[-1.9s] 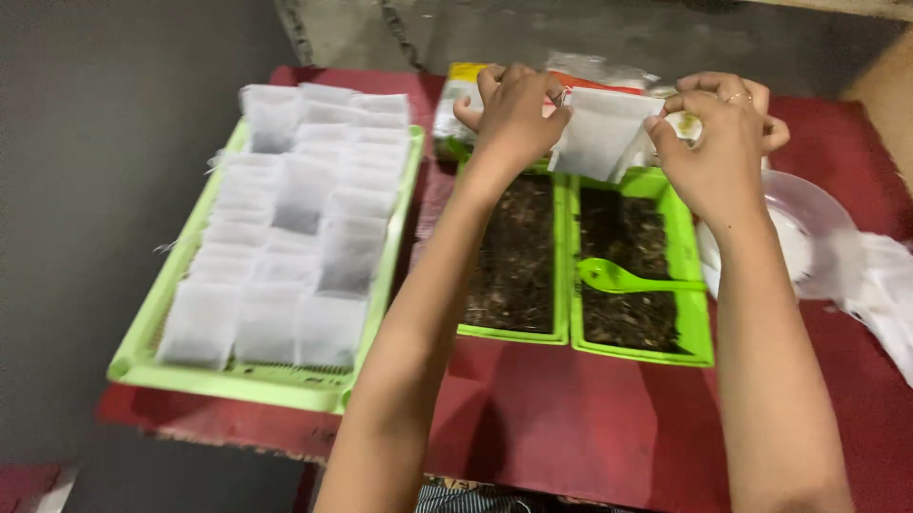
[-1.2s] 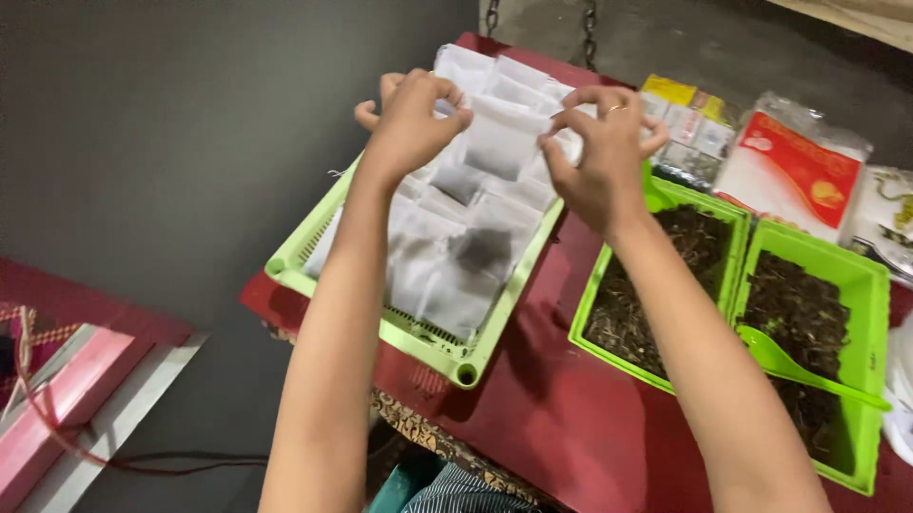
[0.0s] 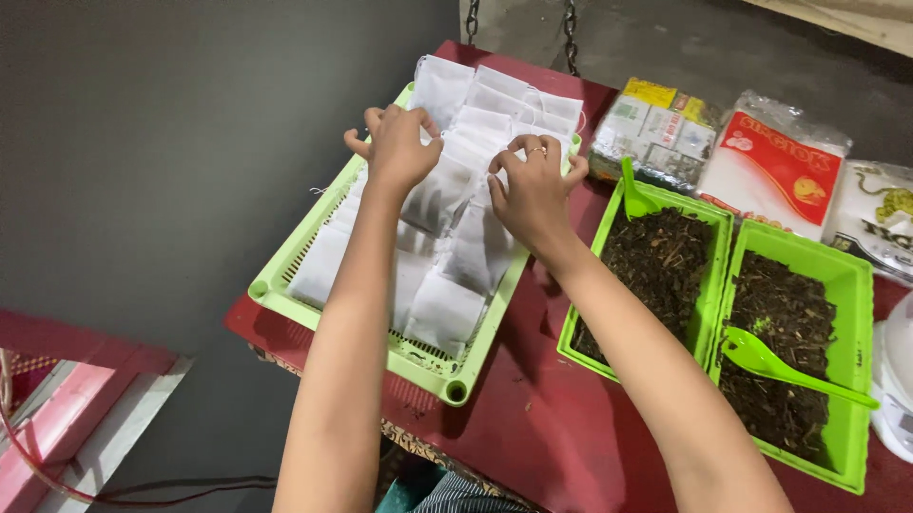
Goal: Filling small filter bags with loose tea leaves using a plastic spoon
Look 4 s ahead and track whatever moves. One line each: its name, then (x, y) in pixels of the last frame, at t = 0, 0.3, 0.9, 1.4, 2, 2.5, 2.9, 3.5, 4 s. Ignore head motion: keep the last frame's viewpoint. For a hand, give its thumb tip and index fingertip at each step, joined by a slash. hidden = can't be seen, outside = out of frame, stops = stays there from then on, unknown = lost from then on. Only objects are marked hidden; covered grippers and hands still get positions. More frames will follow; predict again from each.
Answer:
white filter bag with tea leaves: (444, 192) (460, 203) stops
white drawstring filter bag: hidden hidden hidden hidden hidden hidden outside outside (833, 236)
left hand: (438, 142)/(433, 141) (481, 139)/(476, 139) (857, 244)/(856, 243) outside outside outside outside outside (804, 207)/(791, 205)
right hand: (498, 180)/(499, 174) (528, 187)/(535, 187) (871, 276)/(877, 272) outside outside outside outside outside (883, 234)/(893, 240)

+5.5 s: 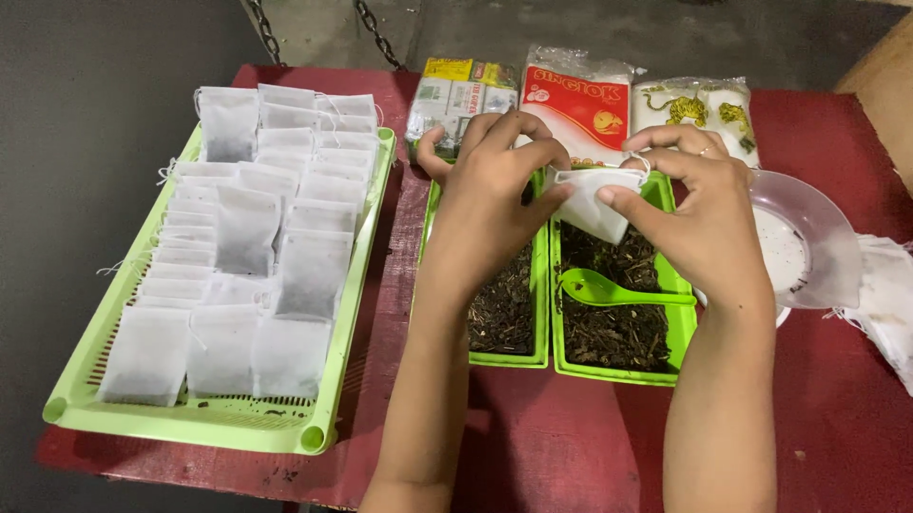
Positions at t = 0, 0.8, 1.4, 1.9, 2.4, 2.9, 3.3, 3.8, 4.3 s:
white drawstring filter bag: (595, 200) (591, 207) (581, 207) (582, 208) (591, 193) (586, 208) (591, 197) (595, 171) (596, 175)
left hand: (567, 192)/(563, 170) (572, 197)/(559, 178) (552, 200)/(560, 179) (556, 190)/(555, 176) (589, 202)/(568, 170) (572, 193)/(566, 181) (582, 208)/(550, 194) (572, 183)/(556, 188) (563, 179)/(555, 179)
right hand: (603, 192)/(615, 169) (596, 197)/(612, 186) (627, 178)/(601, 167) (609, 211)/(589, 175) (617, 187)/(628, 183) (607, 182)/(614, 176) (623, 170)/(628, 169) (608, 192)/(615, 167) (621, 187)/(634, 180)

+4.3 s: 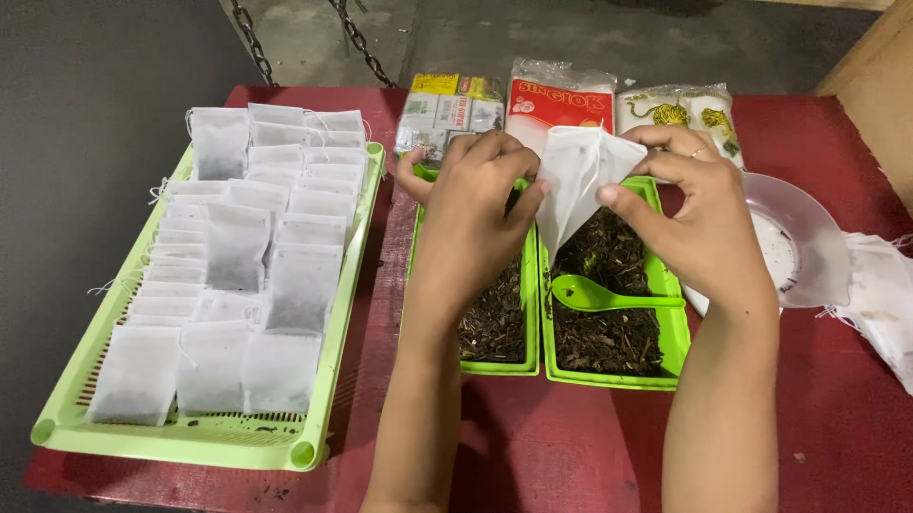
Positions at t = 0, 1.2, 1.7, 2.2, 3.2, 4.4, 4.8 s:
white drawstring filter bag: (578, 181) (569, 192) (560, 206) (567, 200) (534, 183) stops
green plastic spoon: (606, 298) (606, 298) (606, 298) (606, 298) (604, 289) (598, 219) (608, 214)
left hand: (545, 186)/(537, 186) (572, 227)/(563, 183) (565, 226)/(562, 201) (571, 236)/(577, 196) (512, 202)/(512, 184) (513, 203)/(521, 188) (522, 204)/(529, 188)
right hand: (603, 192)/(616, 185) (589, 211)/(611, 222) (586, 226)/(590, 190) (593, 195)/(601, 190) (638, 301)/(648, 292) (597, 223)/(612, 210) (588, 206)/(603, 203)

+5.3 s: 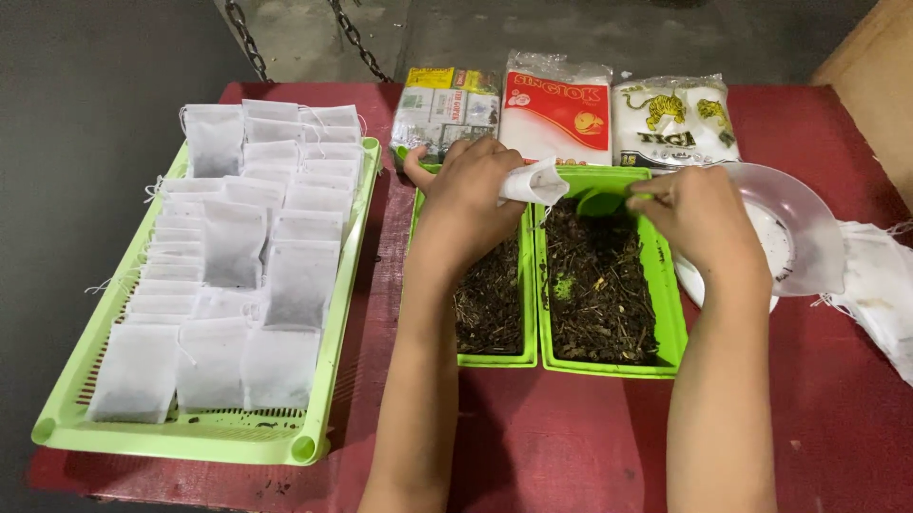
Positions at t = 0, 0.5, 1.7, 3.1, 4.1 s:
green plastic spoon: (613, 201) (623, 258) (616, 308) (593, 307) (610, 313)
left hand: (510, 199)/(522, 183) (506, 206)/(520, 191) (504, 209)/(519, 198) (512, 209)/(525, 191) (496, 215)/(519, 197)
right hand: (634, 204)/(629, 191) (648, 236)/(641, 237) (637, 280)/(632, 279) (576, 257)/(600, 288) (587, 254)/(629, 292)

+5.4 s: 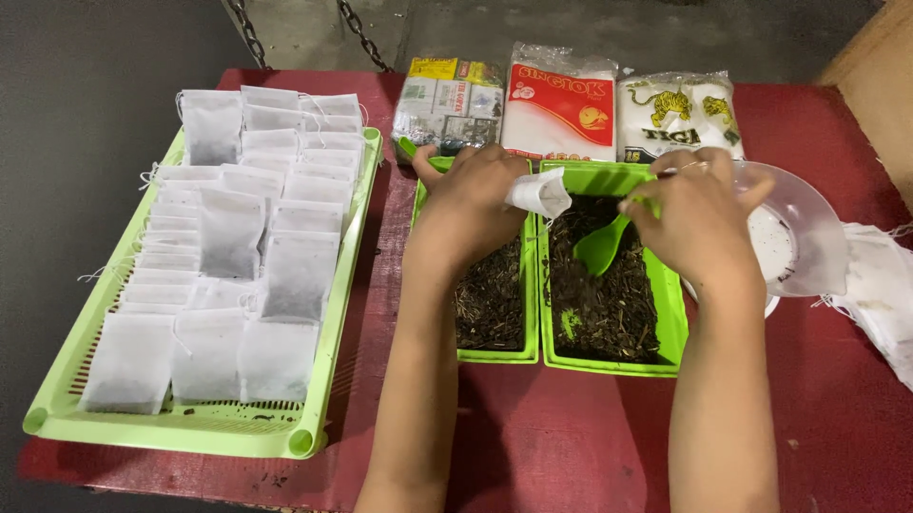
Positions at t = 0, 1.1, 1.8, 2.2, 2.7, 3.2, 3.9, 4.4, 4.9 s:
white drawstring filter bag: (538, 194) (538, 211) (559, 207) (557, 195) (548, 179) (531, 164) (540, 169) (573, 207) (594, 184)
green plastic spoon: (609, 238) (664, 208) (650, 171) (649, 155) (651, 128) (638, 230) (608, 291) stops
left hand: (503, 207)/(520, 200) (492, 233)/(503, 241) (574, 236)/(558, 192) (583, 214)/(550, 191) (580, 182)/(553, 166) (552, 171)/(512, 165) (560, 179)/(523, 164) (585, 226)/(553, 187) (569, 177)/(564, 171)
right hand: (625, 206)/(627, 206) (744, 156)/(731, 164) (727, 137)/(716, 149) (721, 149)/(703, 139) (734, 160)/(720, 128) (686, 178)/(701, 194) (651, 223)/(649, 216) (592, 187)/(595, 178) (644, 157)/(646, 147)

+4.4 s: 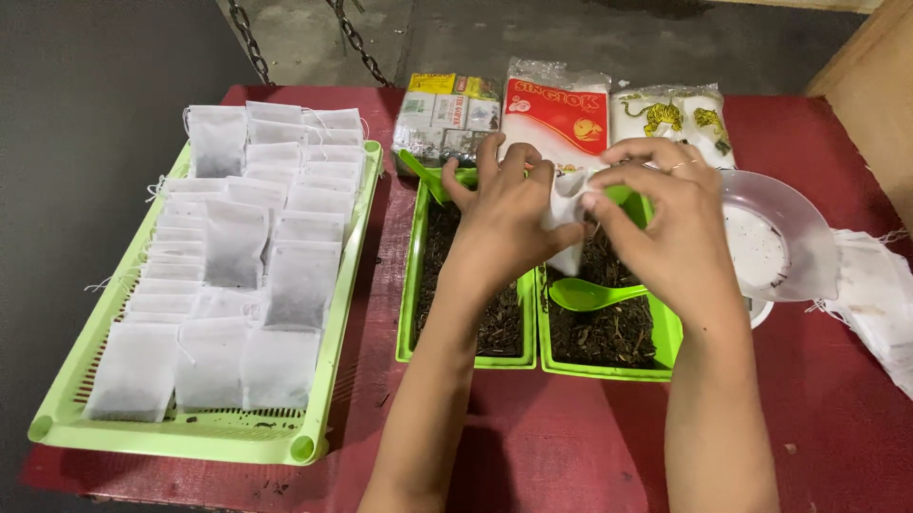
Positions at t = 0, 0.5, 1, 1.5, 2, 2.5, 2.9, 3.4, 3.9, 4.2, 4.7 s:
white drawstring filter bag: (568, 214) (587, 192) (589, 194) (595, 179) (598, 134) (612, 119) (614, 120) (595, 128) (627, 116) (640, 145) (608, 123)
left hand: (580, 232)/(549, 196) (563, 186)/(558, 180) (555, 191)/(546, 186) (558, 170)/(562, 165) (574, 200)/(551, 193) (565, 189)/(546, 190) (583, 191)/(562, 197) (581, 190)/(571, 181) (575, 179)/(577, 172) (589, 208)/(585, 182) (591, 191)/(584, 177)
right hand: (585, 195)/(588, 186) (634, 166)/(636, 157) (641, 165)/(644, 155) (638, 169)/(643, 163) (606, 188)/(618, 141) (601, 188)/(608, 172) (599, 186)/(601, 179) (583, 201)/(601, 178) (618, 188)/(621, 168) (616, 186)/(631, 138) (609, 197)/(614, 175)

